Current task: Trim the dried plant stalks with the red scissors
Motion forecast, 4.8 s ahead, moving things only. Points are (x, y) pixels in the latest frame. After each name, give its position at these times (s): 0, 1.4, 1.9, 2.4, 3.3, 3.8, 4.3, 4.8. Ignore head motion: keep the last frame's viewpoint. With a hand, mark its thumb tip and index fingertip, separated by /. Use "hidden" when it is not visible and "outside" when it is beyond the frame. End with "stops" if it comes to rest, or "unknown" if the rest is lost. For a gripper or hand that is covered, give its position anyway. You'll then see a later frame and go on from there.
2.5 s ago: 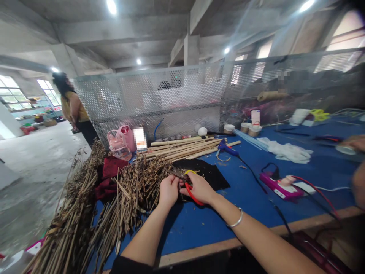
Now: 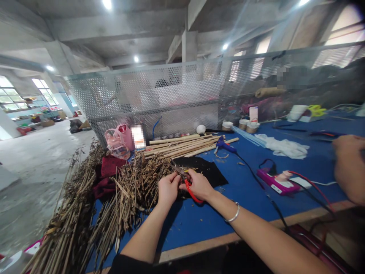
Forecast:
red-handled scissors: (185, 177) (185, 178) (186, 179) (185, 178) (186, 170) (184, 175) stops
right hand: (182, 185)/(187, 179) (181, 187)/(186, 180) (181, 183)/(188, 181) (181, 185)/(187, 178) (182, 171)/(184, 171) (179, 185)/(182, 174) (178, 185)/(183, 177) (177, 185)/(185, 177)

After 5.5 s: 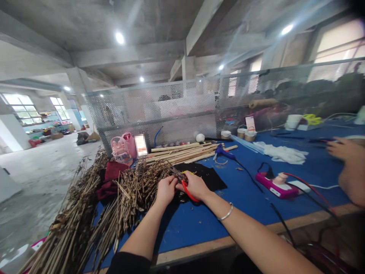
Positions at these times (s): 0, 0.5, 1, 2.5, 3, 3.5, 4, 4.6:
left hand: (178, 179)/(181, 183) (175, 178)/(179, 178) (179, 178)/(181, 180) (177, 177)/(177, 179) (177, 176)/(178, 177) (177, 177)/(178, 179) (175, 176)/(175, 175) (177, 176)/(179, 179)

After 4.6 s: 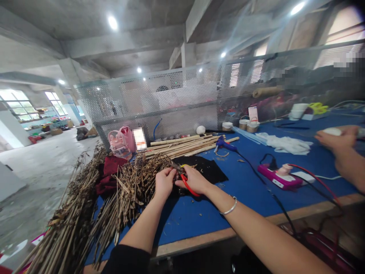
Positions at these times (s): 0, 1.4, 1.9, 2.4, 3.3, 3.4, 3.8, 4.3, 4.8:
red-handled scissors: (182, 173) (182, 172) (181, 171) (181, 170) (186, 166) (187, 166) (185, 172) (183, 172) (181, 172)
left hand: (176, 169)/(179, 172) (174, 169)/(177, 173) (172, 168)/(175, 172) (172, 168)/(175, 172) (166, 166)/(170, 169) unknown
right hand: (176, 183)/(182, 174) (177, 178)/(185, 176) (175, 177)/(183, 175) (174, 175)/(182, 175) (182, 173)/(185, 168) (182, 173)/(186, 169) (180, 178)/(183, 171) (178, 179)/(183, 171) (177, 180)/(181, 172)

